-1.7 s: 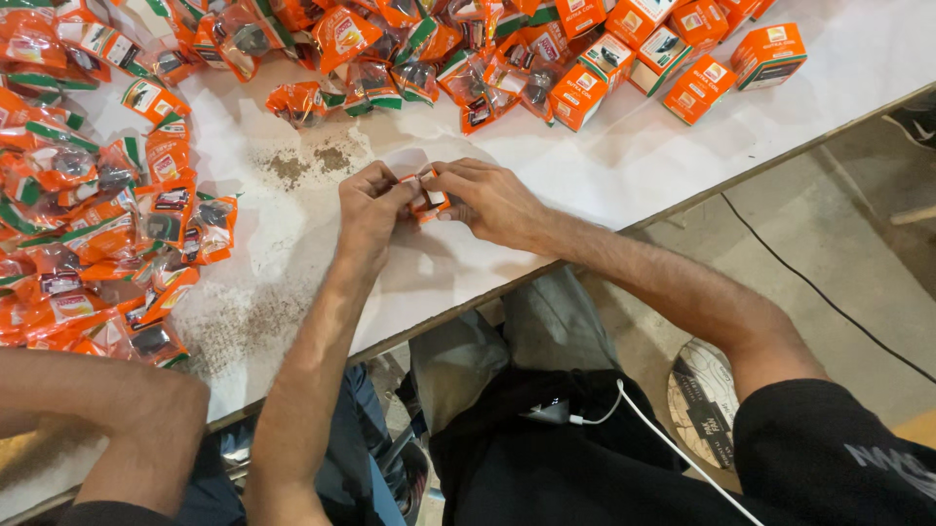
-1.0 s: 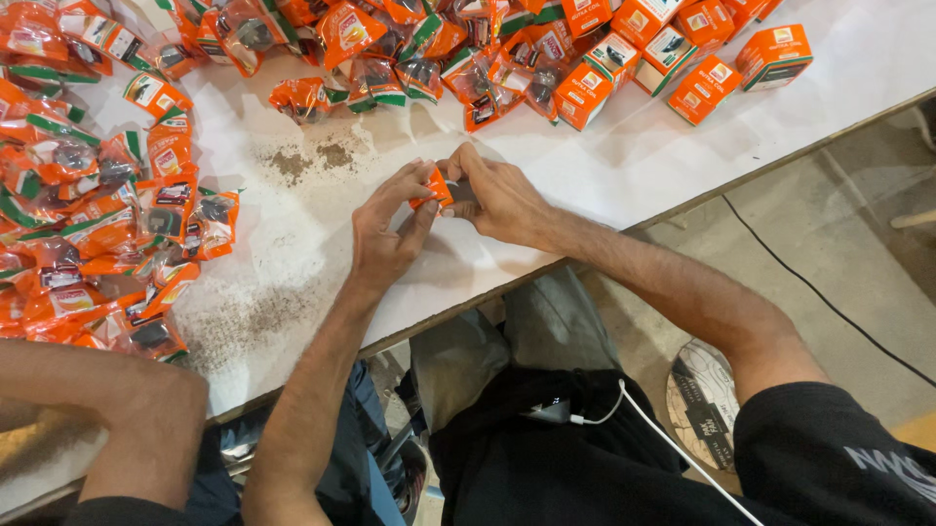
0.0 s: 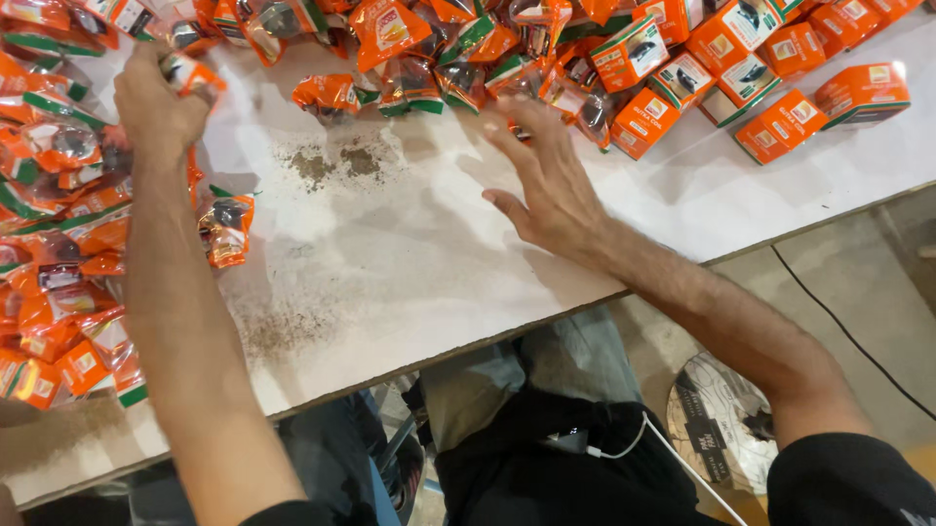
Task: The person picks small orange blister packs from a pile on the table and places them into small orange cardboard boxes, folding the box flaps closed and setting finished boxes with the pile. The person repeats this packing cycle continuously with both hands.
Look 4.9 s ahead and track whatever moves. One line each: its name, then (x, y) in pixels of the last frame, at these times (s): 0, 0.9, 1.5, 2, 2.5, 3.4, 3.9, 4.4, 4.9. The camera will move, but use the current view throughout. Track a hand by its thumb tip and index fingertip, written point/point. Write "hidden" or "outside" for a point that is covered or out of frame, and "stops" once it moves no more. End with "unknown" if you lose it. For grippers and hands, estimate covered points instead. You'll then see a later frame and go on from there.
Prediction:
left hand: (211, 71)/(149, 23) (564, 232)/(547, 143) (658, 124)/(668, 28) (471, 81)/(463, 34) outside unknown
right hand: (486, 196)/(494, 125) (617, 50)/outside (725, 37)/outside (507, 51)/outside (480, 72)/outside (479, 70)/outside (476, 64)/outside (478, 62)/outside (482, 67)/outside

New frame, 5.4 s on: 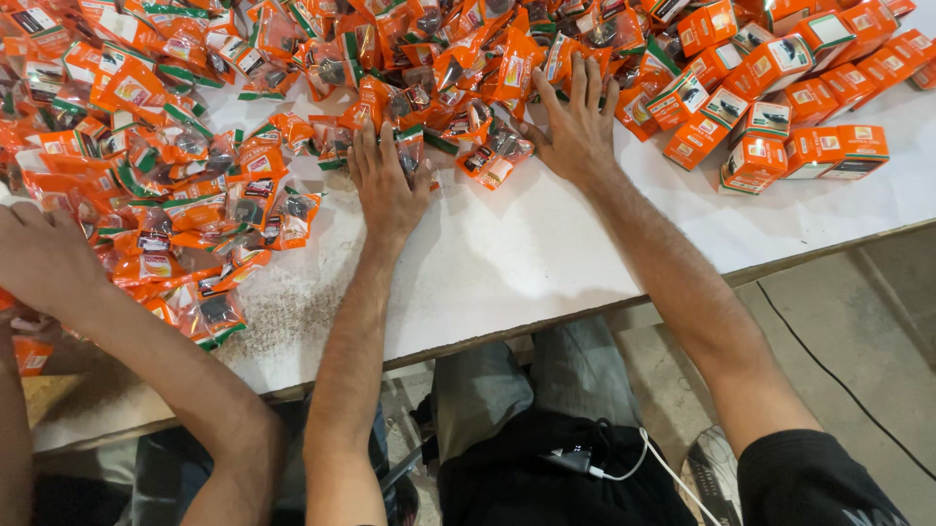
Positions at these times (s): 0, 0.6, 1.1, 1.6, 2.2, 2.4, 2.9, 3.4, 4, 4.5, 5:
small orange cardboard box: hidden hidden hidden hidden (484, 169) (499, 179) (487, 216) (489, 220) (481, 218) (488, 220) (490, 226)
orange and green blister pack: hidden hidden hidden hidden (419, 154) (419, 148) (418, 198) (480, 213) hidden hidden hidden
left hand: (427, 160)/(382, 118) (429, 159)/(381, 122) (416, 160)/(346, 136) (440, 115)/(365, 83) (472, 225)/(458, 181) (458, 171)/(447, 149) (423, 204)/(396, 189) (483, 225)/(477, 211) (472, 214)/(479, 195) (472, 212)/(482, 189) (491, 242)/(486, 230)
right hand: (519, 128)/(538, 69) (524, 122)/(546, 63) (513, 160)/(537, 92) (458, 146)/(462, 79) (467, 209)/(470, 169) (506, 217)/(512, 167) (506, 244)/(492, 194) (496, 247)/(489, 194) (505, 246)/(483, 202) (502, 243)/(500, 203) (510, 246)/(491, 218)

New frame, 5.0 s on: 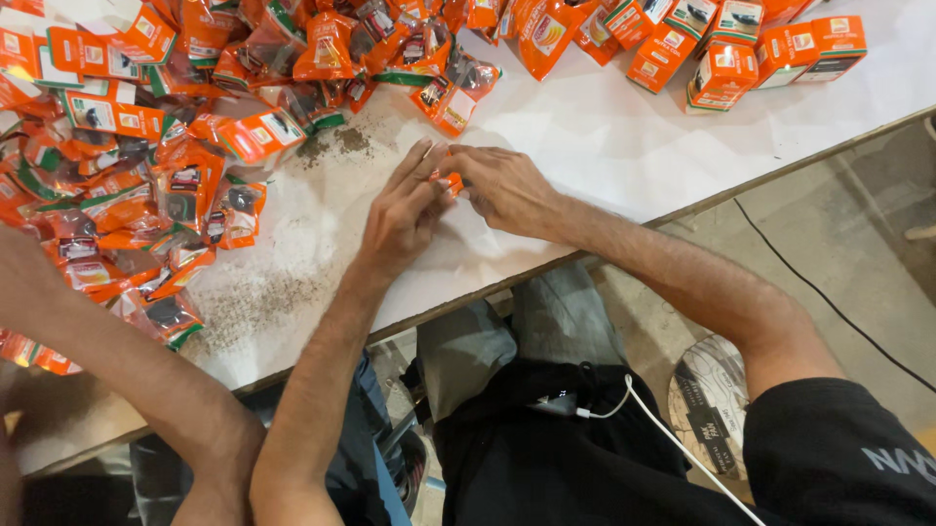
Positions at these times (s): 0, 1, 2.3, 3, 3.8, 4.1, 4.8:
small orange cardboard box: (448, 180) (612, 51) stops
small orange cardboard box: (263, 136) (513, 93) (465, 150) (445, 159) (450, 158) (557, 16) hidden
small orange cardboard box: hidden hidden hidden (246, 117) (246, 117) (246, 117) (449, 148)
orange and green blister pack: (455, 94) (466, 68) (443, 145) hidden hidden hidden hidden
left hand: (451, 197)/(444, 185) (458, 84)/(456, 67) (452, 140)/(422, 109) (437, 143)/(434, 152) (452, 186)/(451, 171) (306, 126)/(219, 115) (331, 134)/(301, 101)
right hand: (473, 198)/(447, 171) (493, 127)/(528, 72) (459, 188)/(456, 138) (478, 179)/(450, 138) (475, 181)/(458, 150) (501, 99)/(540, 39) (454, 180)/(450, 129)

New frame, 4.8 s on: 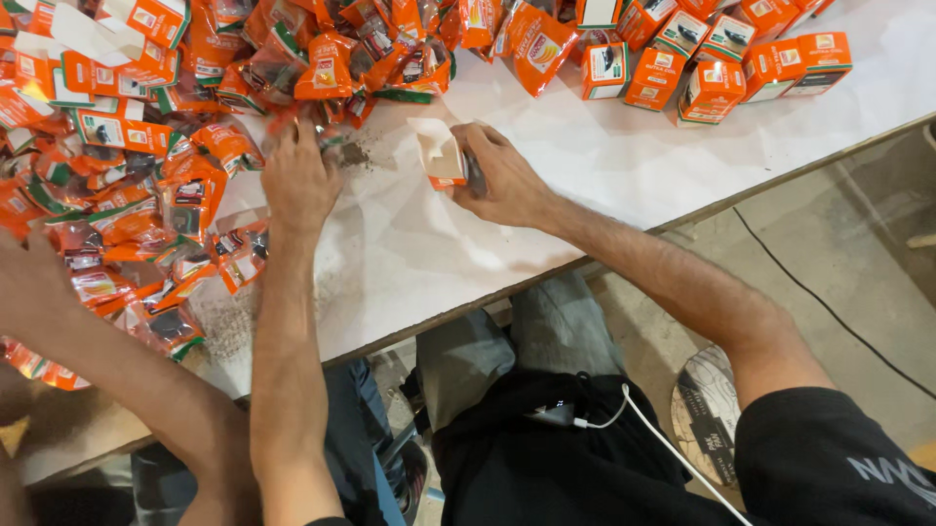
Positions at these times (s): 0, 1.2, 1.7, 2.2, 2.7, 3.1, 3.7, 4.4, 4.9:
small orange cardboard box: (446, 162) (455, 170) (450, 167) (444, 172) (450, 173) (458, 172) (509, 69) (630, 34) (630, 34)
small orange cardboard box: hidden hidden (262, 134) (262, 134) (262, 134) (262, 134) (260, 130) (440, 166) (466, 176)
orange and green blister pack: (307, 131) (437, 168) (437, 156) hidden hidden hidden hidden hidden hidden
orange and green blister pack: (326, 66) (326, 66) (326, 66) (326, 66) (326, 66) (326, 66) (326, 66) (338, 67) (447, 169)
left hand: (332, 149)/(303, 118) (445, 161)/(441, 150) (450, 157)/(430, 149) (427, 157)/(423, 164) (444, 195)/(442, 163) (444, 190)/(444, 178) (333, 157)/(303, 131) (356, 62)/(323, 29) (438, 188)/(433, 164)
right hand: (452, 193)/(447, 144) (451, 204)/(446, 151) (453, 201)/(455, 131) (455, 201)/(450, 156) (453, 200)/(468, 155) (451, 200)/(466, 153) (482, 132)/(510, 73) (450, 193)/(443, 120) (452, 199)/(448, 163)

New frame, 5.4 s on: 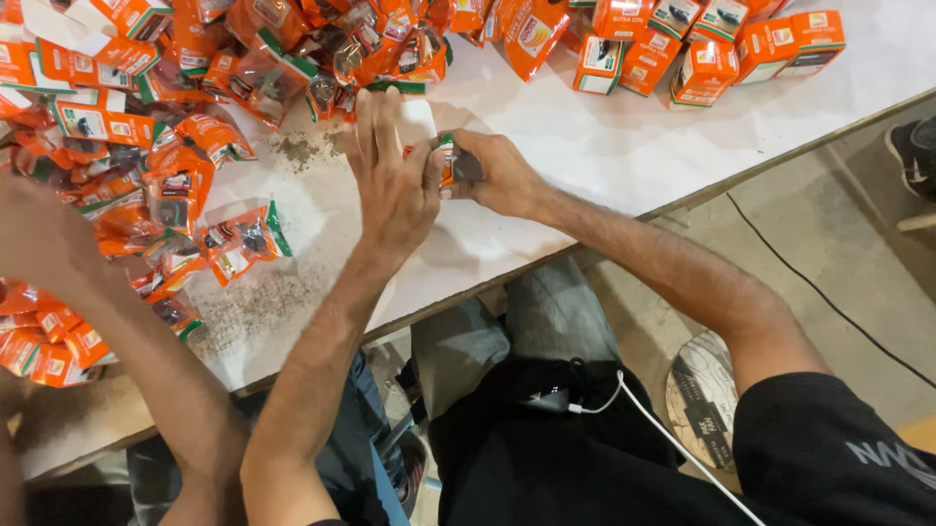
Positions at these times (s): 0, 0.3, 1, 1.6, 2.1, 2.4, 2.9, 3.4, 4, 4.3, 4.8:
small orange cardboard box: (452, 164) (443, 161) (433, 163) (447, 161) (441, 167) (443, 172) (488, 128) (538, 78) stops
small orange cardboard box: hidden hidden (276, 140) (276, 140) (276, 140) (276, 140) (323, 132) (436, 158) (457, 170) (451, 170) (446, 167)
orange and green blister pack: (271, 77) (271, 77) (271, 77) (271, 77) (271, 77) (271, 77) (271, 77) (279, 83) (419, 165) (430, 172) (433, 162)
left hand: (438, 157)/(425, 150) (433, 154)/(421, 134) (430, 154)/(428, 133) (432, 172)/(427, 164) (435, 178)/(427, 167) (444, 198)/(437, 187) (331, 147)/(328, 116) (353, 129)/(333, 60) (412, 178)/(405, 170) (432, 190)/(426, 161) (429, 148)/(428, 137)
right hand: (440, 199)/(437, 148) (441, 195)/(437, 135) (440, 190)/(441, 152) (440, 188)/(444, 139) (442, 189)/(439, 144) (451, 190)/(441, 159) (443, 161)/(443, 97) (443, 183)/(435, 128) (443, 206)/(439, 159) (442, 202)/(429, 145) (441, 198)/(446, 130)

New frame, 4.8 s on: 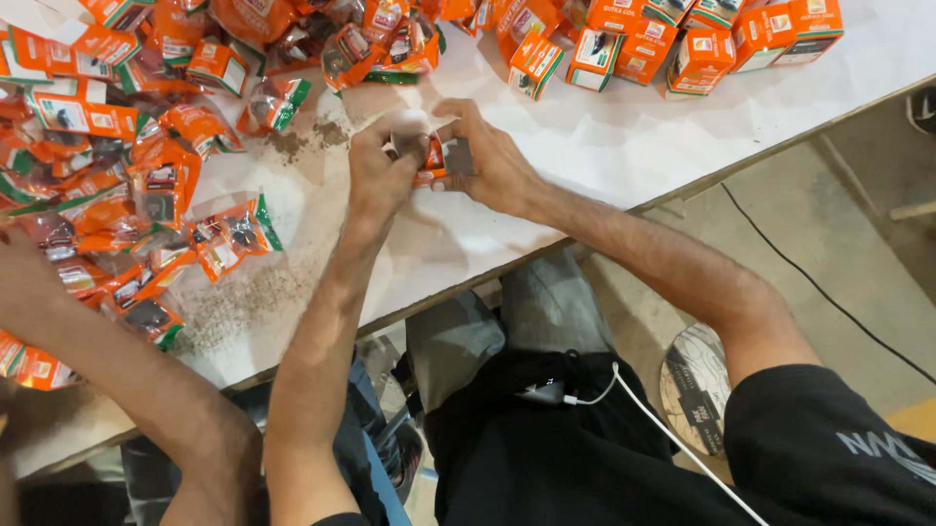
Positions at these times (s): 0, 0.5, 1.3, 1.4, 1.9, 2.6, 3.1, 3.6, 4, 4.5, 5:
small orange cardboard box: (439, 158) (425, 156) (435, 158) (431, 155) (432, 158) (555, 25) stops
small orange cardboard box: hidden hidden hidden hidden hidden (395, 88) (427, 149) (450, 156) (438, 154) (427, 156) (424, 161)
orange and green blister pack: (273, 105) (273, 105) (273, 105) (273, 105) (273, 105) (273, 105) (324, 132) (416, 150) (418, 151) (417, 146) hidden
left hand: (422, 139)/(421, 127) (394, 144)/(406, 145) (429, 175)/(422, 150) (426, 168)/(422, 151) (427, 175)/(417, 163) (374, 125)/(384, 105) (320, 159)/(323, 119) (414, 167)/(407, 145) (416, 157)/(407, 143) (426, 147)/(425, 133) (410, 142)/(411, 139)
right hand: (435, 190)/(439, 121) (440, 178)/(426, 142) (436, 184)/(450, 135) (434, 186)/(450, 136) (442, 177)/(428, 125) (431, 165)/(433, 88) (435, 177)/(426, 121) (436, 190)/(424, 137) (432, 191)/(423, 136) (435, 184)/(432, 118) (444, 185)/(425, 145)

